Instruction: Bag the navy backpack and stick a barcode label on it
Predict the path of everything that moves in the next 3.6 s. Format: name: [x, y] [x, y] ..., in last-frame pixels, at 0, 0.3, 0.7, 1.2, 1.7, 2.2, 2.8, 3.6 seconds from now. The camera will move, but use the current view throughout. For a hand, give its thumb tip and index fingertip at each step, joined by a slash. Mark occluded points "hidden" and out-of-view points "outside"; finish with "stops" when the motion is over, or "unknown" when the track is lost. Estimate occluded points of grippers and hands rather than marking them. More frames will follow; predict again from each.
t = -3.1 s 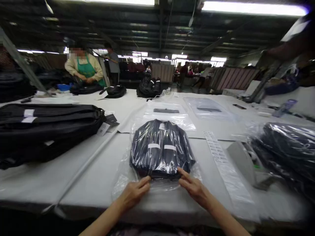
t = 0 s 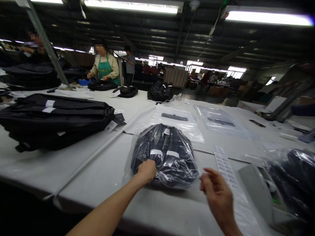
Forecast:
left hand: [156, 169]/[152, 169] [155, 168]/[153, 170] [157, 167]/[154, 178] [123, 205]/[132, 173] [123, 160]/[123, 168] [141, 171]/[141, 172] [173, 195]/[178, 177] [168, 189]/[177, 173]
right hand: [204, 175]/[204, 168] [157, 170]/[152, 162] [154, 169]/[155, 173] [155, 169]/[156, 173] [155, 168]/[156, 171] [155, 167]/[156, 169] [176, 150]/[173, 152] [182, 178]/[175, 170]

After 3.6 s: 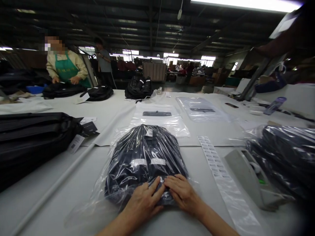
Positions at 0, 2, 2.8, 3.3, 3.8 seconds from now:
navy backpack in clear plastic bag: [146, 163] [145, 166] [142, 166] stops
left hand: [156, 207]/[163, 184] [157, 208]/[163, 188] [158, 210]/[164, 188] [158, 210]/[163, 190] [144, 180]/[152, 181]
right hand: [169, 191]/[160, 183] [234, 191]/[234, 190] [159, 184]/[161, 181] [154, 169]/[156, 172] [145, 188]/[146, 193]

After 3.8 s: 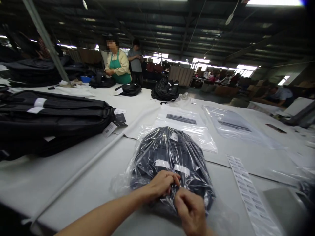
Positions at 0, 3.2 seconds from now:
navy backpack in clear plastic bag: [170, 167] [172, 174]
left hand: [172, 184]/[180, 188] [143, 200]/[152, 187]

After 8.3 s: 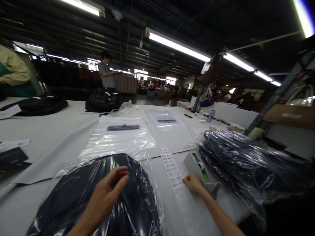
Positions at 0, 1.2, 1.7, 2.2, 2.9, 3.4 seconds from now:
navy backpack in clear plastic bag: [101, 200] [101, 200] [101, 200] [98, 199] [93, 202] [93, 202]
long sheet of barcode labels: [177, 182] [171, 149] [165, 161] stops
small white barcode label: hidden [175, 154] hidden hidden [101, 179] [101, 181]
left hand: [137, 176]/[136, 172] [175, 159]/[176, 159] unknown
right hand: [184, 178]/[186, 181] [179, 156]/[178, 156] unknown

